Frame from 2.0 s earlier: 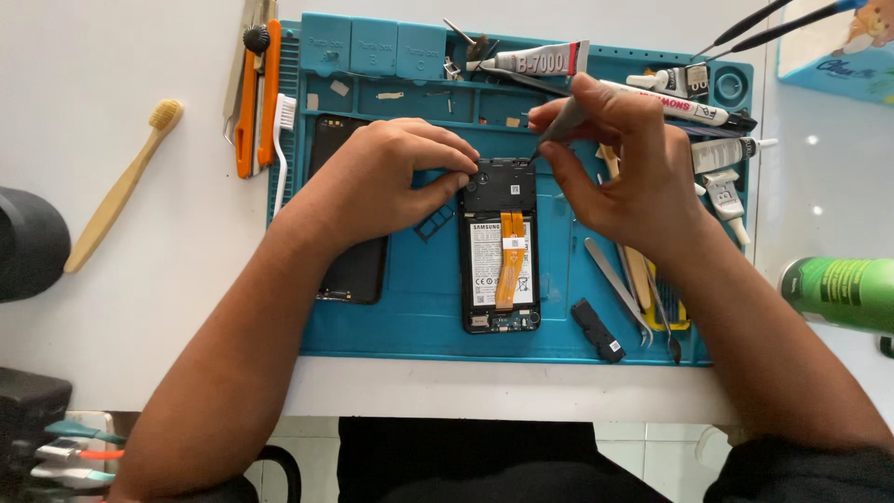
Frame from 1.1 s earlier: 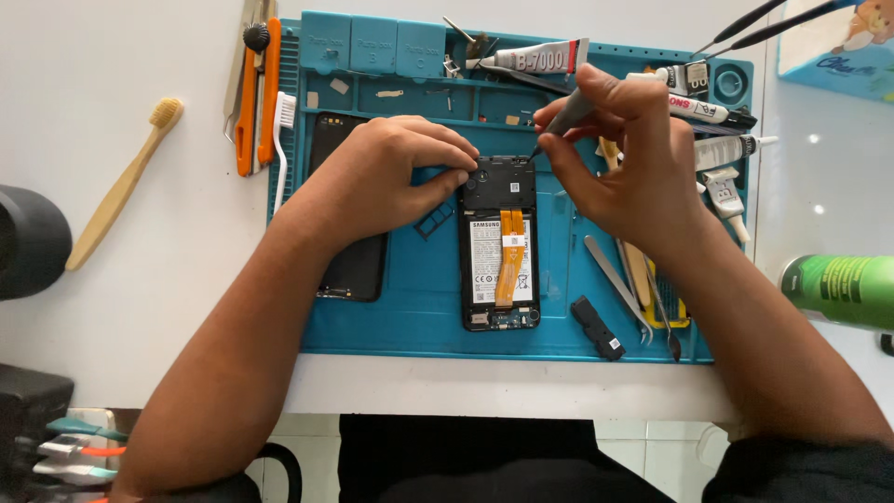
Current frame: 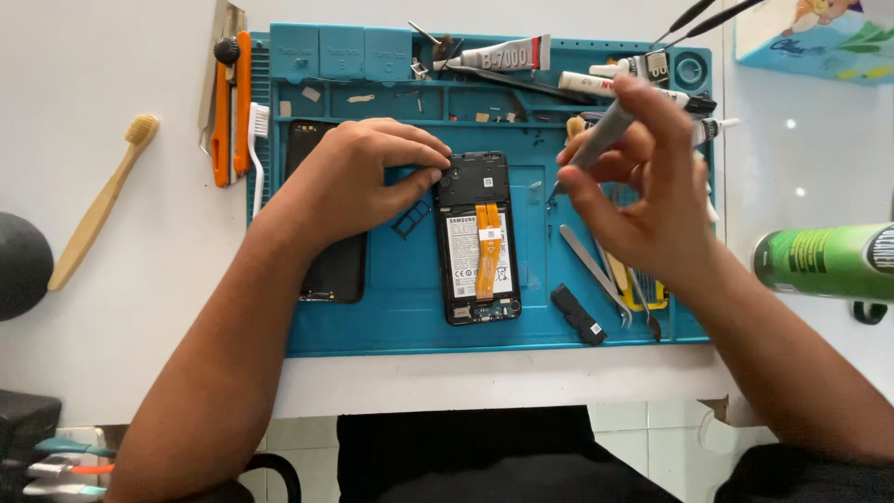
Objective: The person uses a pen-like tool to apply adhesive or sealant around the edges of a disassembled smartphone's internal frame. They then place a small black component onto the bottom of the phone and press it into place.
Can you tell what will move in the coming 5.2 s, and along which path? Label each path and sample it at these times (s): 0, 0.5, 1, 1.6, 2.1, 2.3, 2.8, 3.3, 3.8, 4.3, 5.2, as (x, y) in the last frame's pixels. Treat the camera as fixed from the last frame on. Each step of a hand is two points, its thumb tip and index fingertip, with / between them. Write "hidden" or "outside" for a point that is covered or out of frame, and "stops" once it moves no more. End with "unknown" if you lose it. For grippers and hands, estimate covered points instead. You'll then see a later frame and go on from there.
grey precision screwdriver: (598, 141) (582, 165) (593, 157) (531, 76) (541, 73) (541, 72) (540, 74) (539, 77) (510, 100) (505, 102) (501, 112)
left hand: (434, 177)/(448, 165) (434, 176)/(448, 165) (433, 178)/(449, 164) (433, 175)/(448, 170) (433, 178)/(449, 167) (434, 178)/(449, 169) (433, 177)/(447, 170) (434, 177)/(448, 169) (442, 193)/(460, 171) stops
right hand: (563, 179)/(615, 98) (556, 201)/(592, 123) (566, 193)/(609, 114) (503, 109)/(549, 10) (518, 96)/(566, 8) (514, 95)/(562, 10) (515, 97)/(561, 11) (513, 104)/(560, 15) (504, 135)/(521, 50) (481, 147)/(509, 65) (493, 146)/(503, 79)

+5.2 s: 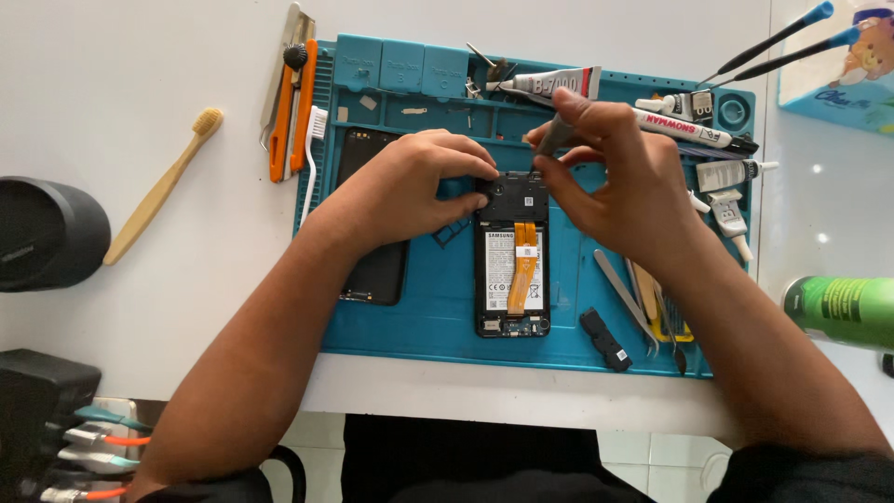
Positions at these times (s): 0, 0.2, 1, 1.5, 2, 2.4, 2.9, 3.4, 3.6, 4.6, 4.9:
grey precision screwdriver: (555, 136) (567, 129) (561, 137) (552, 140) (564, 132) (557, 133) (710, 127) (689, 177) (681, 177) (617, 149) (584, 127)
right hand: (541, 167)/(563, 104) (545, 163)/(580, 98) (525, 179)/(573, 116) (538, 168)/(558, 111) (528, 167)/(577, 105) (542, 163)/(563, 104) (663, 152)/(766, 69) (656, 196)/(715, 144) (648, 197)/(705, 142) (596, 166)/(651, 101) (566, 147)/(613, 83)

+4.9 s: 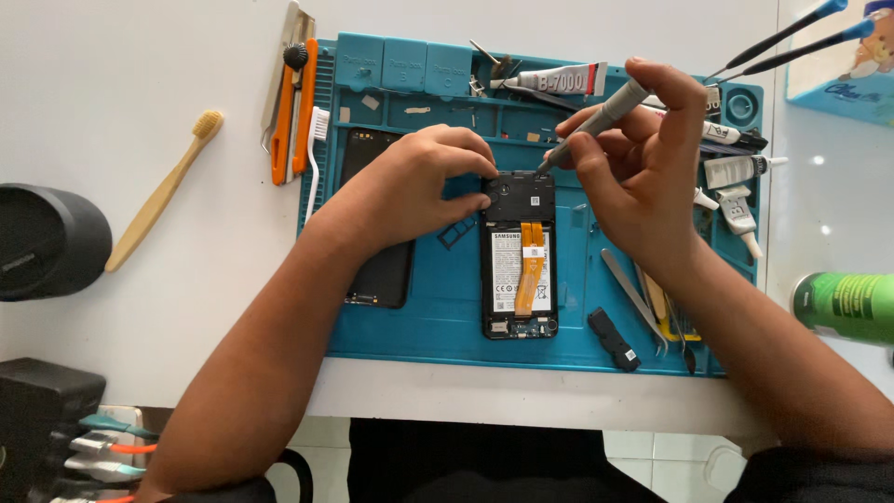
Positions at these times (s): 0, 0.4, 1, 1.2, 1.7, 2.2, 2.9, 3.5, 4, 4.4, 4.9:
grey precision screwdriver: (594, 124) (581, 117) (579, 119) (580, 118) (570, 123) (555, 120) (548, 128) (544, 126) (534, 130) (542, 123) (535, 131)
right hand: (574, 146)/(625, 79) (568, 131)/(619, 69) (566, 133)/(612, 74) (568, 131)/(613, 72) (556, 140)/(599, 78) (537, 153)/(573, 85) (515, 171)/(559, 101) (523, 150)/(542, 82) (523, 154)/(528, 95) (529, 150)/(539, 85) (519, 149)/(522, 99)

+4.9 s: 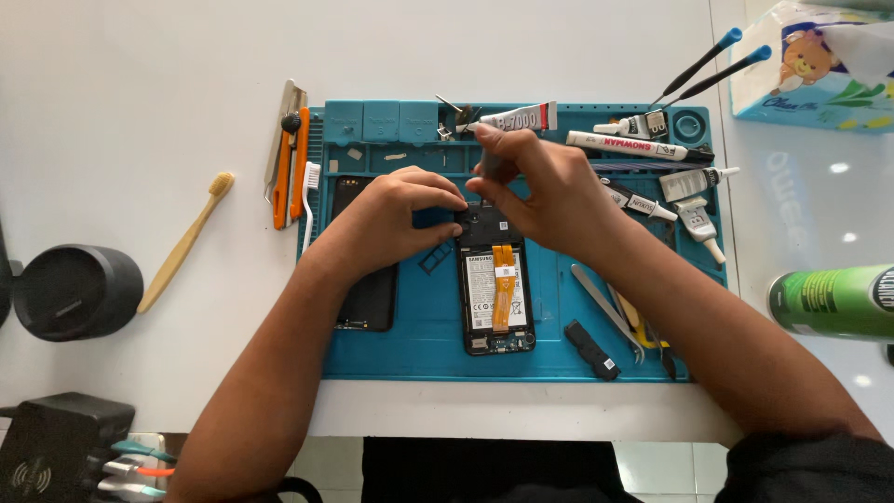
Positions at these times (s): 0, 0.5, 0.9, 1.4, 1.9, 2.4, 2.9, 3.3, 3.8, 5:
grey precision screwdriver: (489, 165) (485, 173) (475, 178) (587, 169) (634, 177) (627, 179) (600, 181) (562, 172) stops
right hand: (479, 181)/(472, 140) (472, 189)/(472, 146) (472, 198)/(458, 154) (563, 201)/(590, 127) (611, 194)/(646, 135) (606, 196)/(638, 136) (581, 195)/(617, 130) (545, 190)/(575, 129) (549, 183)/(581, 126) (550, 183)/(579, 130)

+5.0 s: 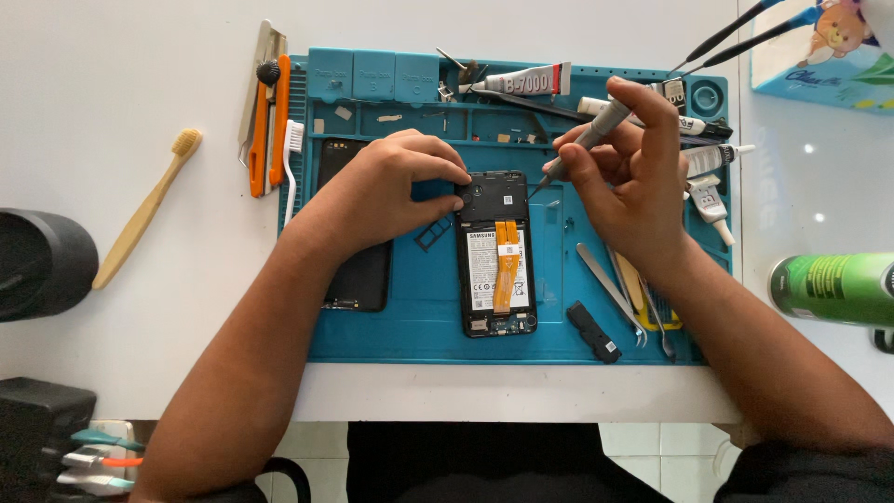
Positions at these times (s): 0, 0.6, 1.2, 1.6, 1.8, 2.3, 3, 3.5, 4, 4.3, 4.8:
grey precision screwdriver: (587, 138) (583, 152) (577, 156) (576, 158) (571, 160) (554, 168) (562, 164) (566, 158) (551, 168) (560, 169) (561, 166)
left hand: (458, 205)/(469, 184) (458, 206)/(469, 184) (462, 227)/(489, 212) (461, 228)/(488, 213) (462, 227)/(489, 211) (462, 228)/(491, 213) (458, 216)/(483, 201) (453, 210)/(476, 171) stops
right hand: (565, 154)/(606, 94) (556, 176)/(595, 119) (553, 184)/(590, 128) (551, 185)/(589, 131) (549, 190)/(584, 130) (552, 196)/(564, 141) (531, 203)/(571, 137) (540, 195)/(582, 133) (542, 202)/(561, 129) (536, 203)/(573, 145) (533, 205)/(571, 136)

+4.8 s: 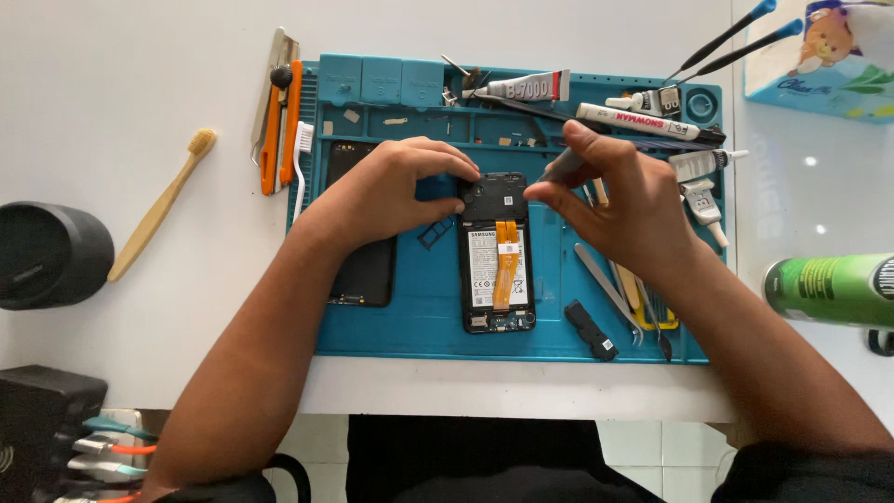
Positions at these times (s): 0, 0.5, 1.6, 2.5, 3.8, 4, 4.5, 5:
grey precision screwdriver: (560, 168) (555, 173) (554, 171) (653, 179) (639, 180) (642, 179) (596, 158) (505, 132)
left hand: (458, 210)/(479, 177) (460, 206)/(481, 175) (460, 207)/(482, 178) (460, 209)/(480, 182) (460, 205)/(481, 175) (461, 205)/(481, 175) (461, 210)/(476, 156) (454, 208)/(455, 179)
right hand: (533, 205)/(569, 139) (540, 194)/(556, 137) (544, 190)/(553, 135) (625, 198)/(684, 143) (615, 198)/(672, 137) (617, 196)/(676, 136) (575, 180)/(634, 105) (497, 155)/(519, 92)

